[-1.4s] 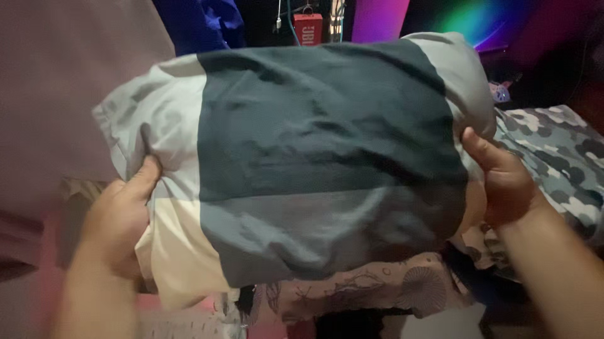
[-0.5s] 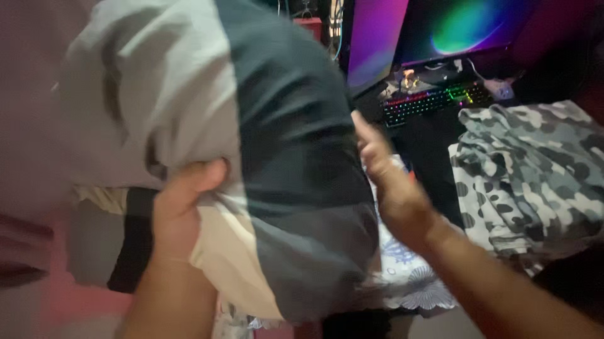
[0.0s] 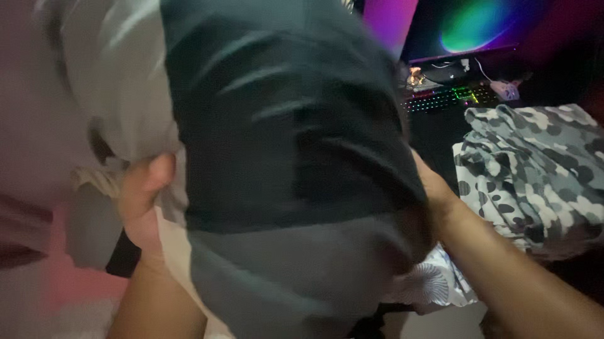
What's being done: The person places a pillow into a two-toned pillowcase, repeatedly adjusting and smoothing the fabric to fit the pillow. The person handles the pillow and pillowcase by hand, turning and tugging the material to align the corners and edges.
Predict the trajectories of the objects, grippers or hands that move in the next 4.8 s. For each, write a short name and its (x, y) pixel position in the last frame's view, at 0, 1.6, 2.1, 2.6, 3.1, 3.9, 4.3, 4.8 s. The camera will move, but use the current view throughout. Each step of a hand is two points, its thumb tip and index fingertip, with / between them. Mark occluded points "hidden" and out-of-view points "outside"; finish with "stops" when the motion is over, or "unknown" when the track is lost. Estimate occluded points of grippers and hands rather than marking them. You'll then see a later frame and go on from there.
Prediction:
gray and black color-block pillow: (260, 160) outside outside outside (599, 110) stops
left hand: (162, 178)/(175, 191) (530, 131)/(518, 112) (571, 150)/(509, 137) (556, 156)/(499, 137) (481, 168)/(451, 148) (161, 248)/(142, 238) (123, 274)/(104, 270) (141, 277)/(122, 279)
right hand: (393, 159)/(386, 142) outside outside outside (571, 188)/(586, 167) (225, 231)/(224, 209) (145, 252)/(154, 233) (141, 260)/(152, 239)

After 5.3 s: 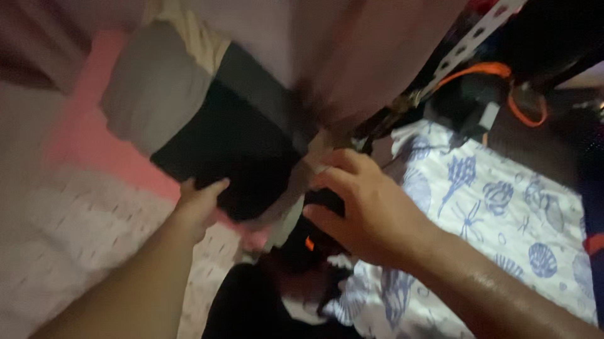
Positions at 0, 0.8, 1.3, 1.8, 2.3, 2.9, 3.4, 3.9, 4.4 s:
gray and black color-block pillow: (217, 122) (214, 111) (283, 82) hidden hidden hidden hidden hidden hidden
left hand: (228, 181)/(190, 180) (200, 150)/(193, 156) (203, 167)/(194, 138) outside outside/(568, 244) outside unknown
right hand: (309, 214)/(314, 190) (305, 214)/(304, 187) (397, 222)/(389, 183) outside/(588, 186) outside outside outside outside outside

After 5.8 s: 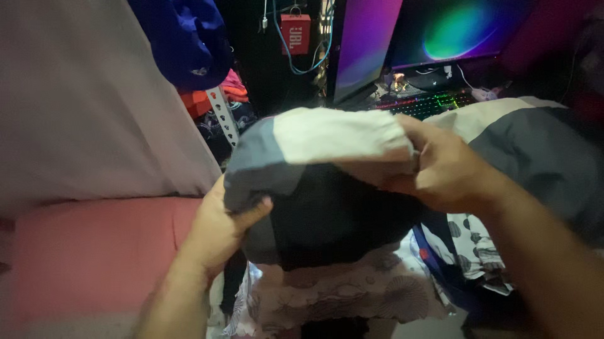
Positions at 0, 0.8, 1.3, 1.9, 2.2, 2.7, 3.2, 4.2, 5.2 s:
gray and black color-block pillow: (321, 193) (317, 214) (326, 212) (332, 223) (324, 222) (323, 204) (327, 221) (345, 215) (327, 218)
left hand: (274, 202)/(262, 167) (292, 225)/(285, 179) (293, 218)/(287, 179) (330, 227)/(326, 163) (304, 183)/(309, 171) (235, 178)/(228, 197) (300, 220)/(279, 197) (304, 214)/(287, 202) (279, 247)/(259, 163)
right hand: (381, 188)/(364, 133) (334, 196)/(327, 185) (350, 193)/(328, 190) (342, 211)/(344, 177) (363, 199)/(352, 179) (387, 171)/(376, 157) (357, 202)/(352, 171) (408, 192)/(384, 142) (411, 139)/(393, 132)

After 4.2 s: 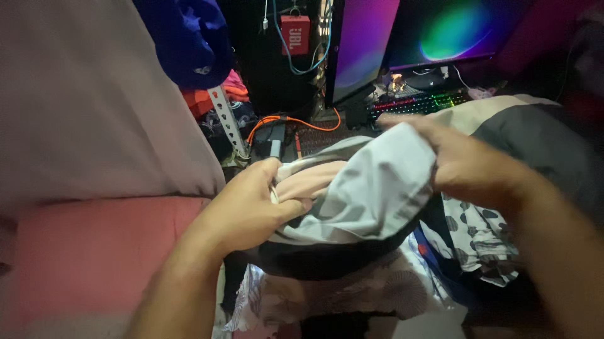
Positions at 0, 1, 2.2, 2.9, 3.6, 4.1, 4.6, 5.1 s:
gray and black color-block pillow: (344, 207) (327, 210) (318, 183) (346, 210) (327, 220) (325, 192) (335, 194) (326, 214)
left hand: (305, 206)/(288, 195) (281, 235)/(261, 156) (162, 101)/(137, 83) (297, 229)/(288, 195) (313, 190)/(311, 173) (250, 180)/(217, 146) (233, 217)/(247, 200) (201, 170)/(234, 161)
right hand: (404, 184)/(381, 137) (407, 133)/(390, 128) (440, 118)/(411, 116) (434, 103)/(407, 113) (343, 227)/(331, 174) (380, 164)/(370, 142) (420, 146)/(391, 158) (426, 161)/(408, 177)

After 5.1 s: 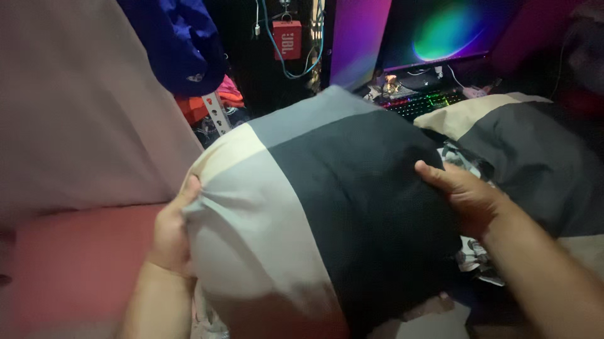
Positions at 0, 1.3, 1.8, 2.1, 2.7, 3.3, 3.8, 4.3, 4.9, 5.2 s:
gray and black color-block pillow: (321, 217) (314, 204) (299, 183) (327, 170) (337, 214) (327, 218) (329, 218) (318, 211) (331, 229) (311, 214)
left hand: (195, 176)/(228, 166) (203, 206)/(238, 190) (219, 210)/(248, 190) (259, 225)/(261, 219) (326, 212)/(325, 139) (295, 185)/(282, 175) (308, 221)/(301, 188) (288, 218)/(285, 187) (308, 225)/(315, 176) (272, 206)/(279, 173)
right hand: (420, 161)/(403, 178) (455, 146)/(399, 159) (417, 127)/(364, 130) (389, 124)/(380, 129) (334, 196)/(328, 153) (371, 214)/(350, 175) (345, 198)/(316, 163) (375, 176)/(368, 143) (341, 147)/(334, 147) (361, 171)/(349, 138)

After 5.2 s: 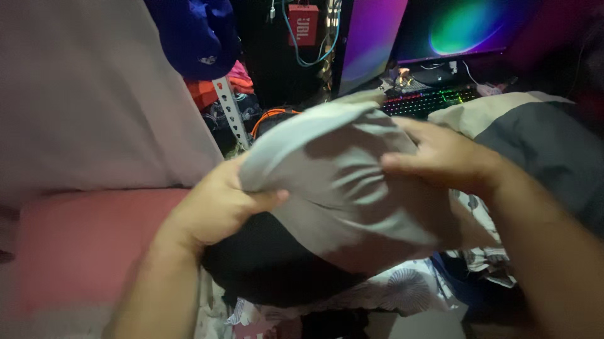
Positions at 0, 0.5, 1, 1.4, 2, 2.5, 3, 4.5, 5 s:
gray and black color-block pillow: (326, 207) (325, 203) (329, 197) (323, 207) (312, 198) (308, 184) (326, 182) (329, 181) (316, 169)
left hand: (287, 198)/(294, 163) (244, 172)/(260, 164) (222, 173)/(262, 169) (226, 165)/(276, 176) (218, 168)/(251, 166) (200, 154)/(247, 150) (195, 143)/(250, 140) (210, 138)/(243, 123) (193, 106)/(233, 91)
right hand: (380, 165)/(368, 130) (428, 126)/(393, 124) (440, 107)/(411, 108) (433, 101)/(401, 109) (425, 108)/(415, 107) (413, 157)/(391, 115) (434, 118)/(409, 108) (432, 158)/(410, 142) (458, 136)/(443, 160)

